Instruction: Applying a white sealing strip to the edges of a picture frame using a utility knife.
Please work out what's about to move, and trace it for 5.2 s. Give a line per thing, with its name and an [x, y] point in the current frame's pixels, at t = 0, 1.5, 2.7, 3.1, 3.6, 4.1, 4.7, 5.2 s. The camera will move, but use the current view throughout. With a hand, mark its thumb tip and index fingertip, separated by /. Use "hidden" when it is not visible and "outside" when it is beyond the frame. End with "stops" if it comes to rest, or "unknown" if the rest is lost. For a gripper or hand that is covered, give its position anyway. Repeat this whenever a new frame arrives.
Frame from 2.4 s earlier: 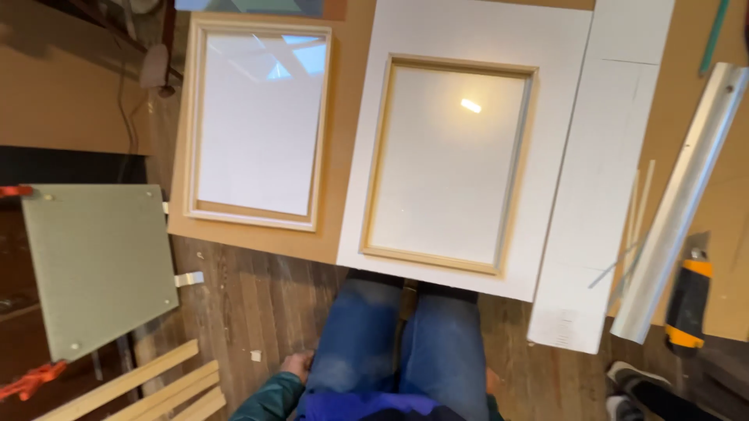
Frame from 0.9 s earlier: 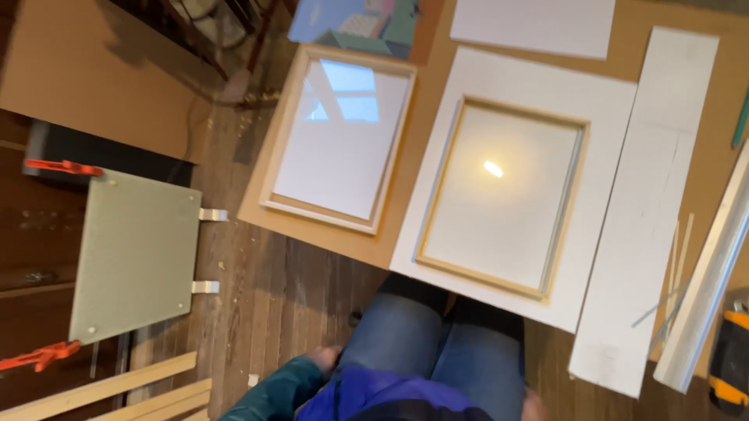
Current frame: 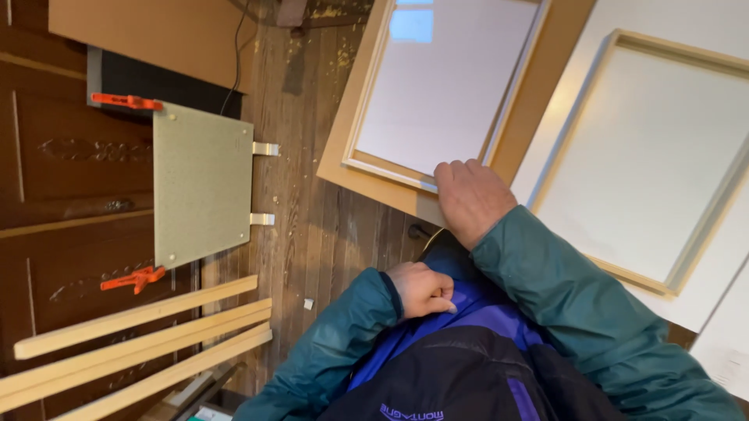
long white sealing strip: [515, 82] [515, 82] [515, 82] [515, 82] [515, 82] [524, 129] [512, 130] [504, 136]
short white sealing strip: [392, 173] [621, 304] hidden hidden hidden hidden hidden hidden
left hand: [452, 309]/[441, 300] [566, 278]/[586, 271] [413, 201]/[411, 190] [411, 204]/[408, 189] [414, 205]/[413, 191] [415, 206]/[413, 195] [448, 214]/[442, 208] [465, 211]/[455, 211]
right hand: [446, 198]/[447, 184] [622, 325]/[646, 313] [734, 271]/[744, 268] [529, 166]/[504, 146] [486, 189]/[481, 184] [482, 202]/[480, 196] [487, 203]/[482, 194] [496, 186]/[488, 175]

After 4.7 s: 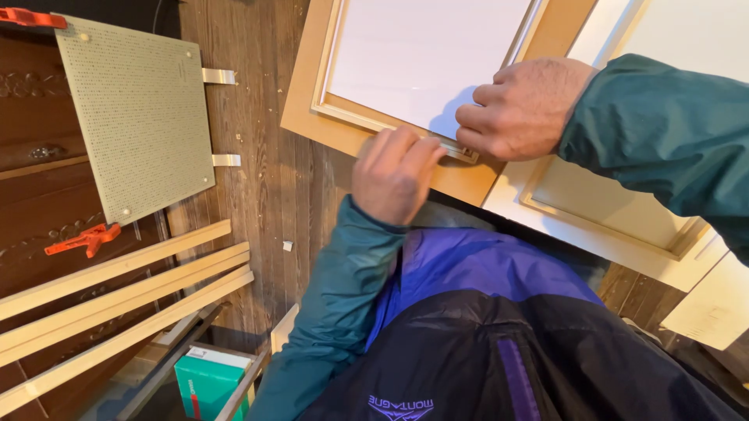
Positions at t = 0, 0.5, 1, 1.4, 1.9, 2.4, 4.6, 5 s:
long white sealing strip: [521, 35] [519, 47] [564, 90] outside outside outside outside outside
short white sealing strip: hidden hidden hidden hidden outside outside [709, 170] hidden
left hand: [440, 152]/[433, 147] [458, 147]/[447, 147] [448, 157]/[437, 159] [537, 223]/[531, 222] [546, 207]/[540, 200] [564, 155]/[587, 111] unknown
right hand: [486, 136]/[480, 125] [499, 114]/[490, 100] [575, 47]/[614, 11] [660, 163]/[682, 136] [743, 272]/outside [702, 300]/[702, 291] [643, 179]/[660, 198] [743, 128]/outside

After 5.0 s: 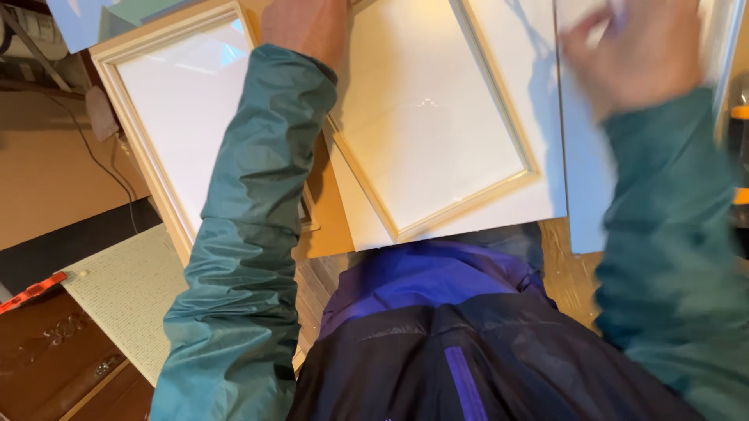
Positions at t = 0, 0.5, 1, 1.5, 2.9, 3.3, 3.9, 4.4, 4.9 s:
light wooden picture frame with glass: hidden [422, 93] [431, 86] [494, 83] [494, 106] stops
long white sealing strip: [616, 12] [623, 46] [632, 86] outside [491, 184] [489, 187] [501, 180] [496, 187] [489, 188]
right hand: [576, 30]/[589, 20] outside [559, 186]/[518, 195] [674, 51]/[645, 80] [610, 175]/[605, 161] [596, 180]/[587, 165] [638, 181]/[658, 150] [622, 172]/[631, 159] [628, 171]/[632, 162]

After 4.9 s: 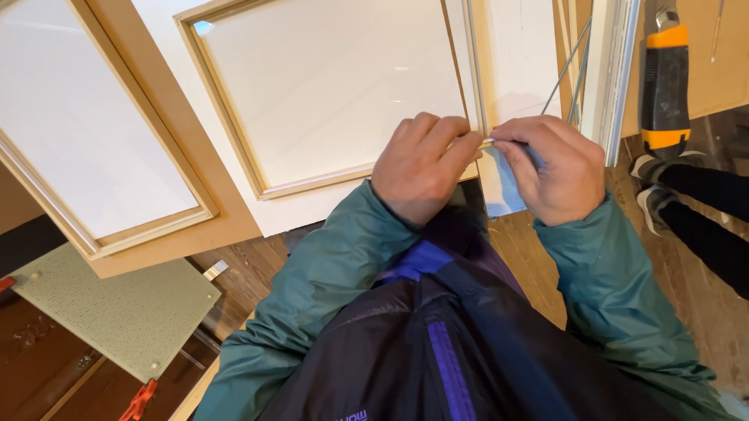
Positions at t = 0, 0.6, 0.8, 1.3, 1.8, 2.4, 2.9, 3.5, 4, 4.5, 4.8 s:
long white sealing strip: [363, 172] [360, 172] [361, 170] [364, 175] [362, 174] [362, 173] [361, 175] [361, 174] [359, 175] [355, 188] [363, 230]
black and yellow utility knife: [666, 87] [685, 79] [719, 141] [514, 210] [502, 205] [508, 201] [507, 202] [507, 202] [503, 204] [514, 210] [516, 256]
left hand: [476, 162]/[479, 130] [477, 152]/[475, 143] [478, 153]/[476, 144] [482, 154]/[479, 144] [476, 157]/[485, 145] [483, 154]/[474, 143] [481, 155]/[473, 146] [480, 156]/[472, 146] [481, 156]/[471, 146] [478, 156]/[480, 136] [478, 206]/[480, 198]
right hand: [502, 141]/[503, 131] [668, 128]/[696, 102] [682, 144]/[673, 139] [491, 227]/[516, 210] [482, 223]/[510, 202] [488, 223]/[511, 196] [490, 226]/[513, 194] [488, 225]/[511, 191] [488, 225]/[511, 203] [493, 225]/[519, 213] [497, 260]/[513, 252]

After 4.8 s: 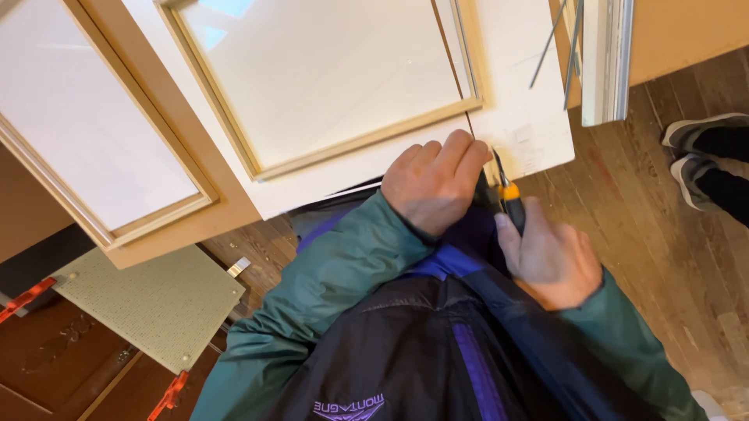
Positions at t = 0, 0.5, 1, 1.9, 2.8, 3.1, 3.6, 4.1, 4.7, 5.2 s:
long white sealing strip: [357, 191] [361, 200] [370, 209] [367, 206] [371, 210] [373, 211] [375, 213] [371, 217] [326, 217] [325, 219]
black and yellow utility knife: [514, 208] [512, 203] [510, 197] [511, 201] [520, 206] [524, 205] [519, 206] [578, 217] [531, 184] [523, 188]
left hand: [475, 161]/[477, 151] [476, 165]/[485, 148] [477, 165]/[484, 149] [489, 159]/[476, 160] [495, 164]/[482, 164] [496, 165]/[484, 165] [497, 166]/[485, 167] [496, 169]/[482, 169] [448, 221]/[461, 203] [455, 223]/[447, 197]
right hand: [502, 222]/[521, 214] [500, 214]/[521, 212] [497, 212]/[525, 204] [498, 219]/[535, 209] [510, 225]/[542, 216] [513, 222]/[546, 214] [510, 225]/[542, 215] [557, 224]/[573, 202] [487, 193]/[489, 201] [475, 201]/[483, 198]

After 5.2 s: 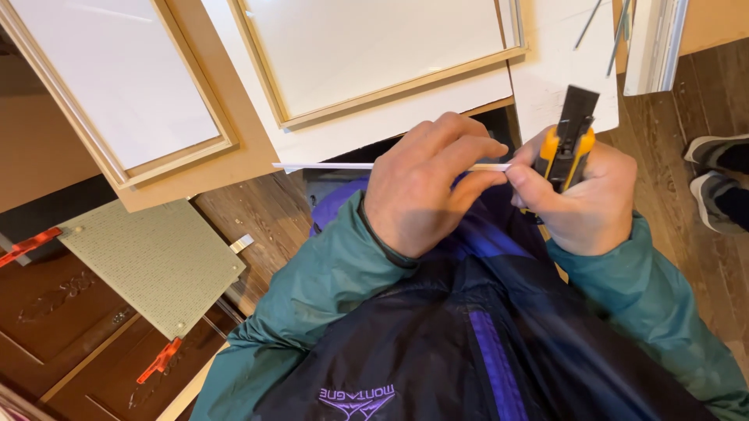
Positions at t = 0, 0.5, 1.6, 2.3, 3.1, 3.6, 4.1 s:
long white sealing strip: [360, 166] [339, 186] [291, 167] [301, 167] [305, 169] [309, 169] [243, 192]
black and yellow utility knife: [564, 158] [556, 178] hidden hidden hidden hidden [550, 196]
left hand: [498, 179]/[496, 148] [479, 189]/[480, 173] [427, 208]/[436, 184] [424, 212]/[446, 185] [431, 218]/[456, 184] [438, 215]/[448, 182] [409, 133]/[400, 122]
right hand: [512, 168]/[520, 167] [552, 174]/[562, 140] [466, 174]/[472, 181] [473, 167]/[472, 174] [457, 176]/[471, 172] [468, 164]/[473, 168] [561, 209]/[527, 171]

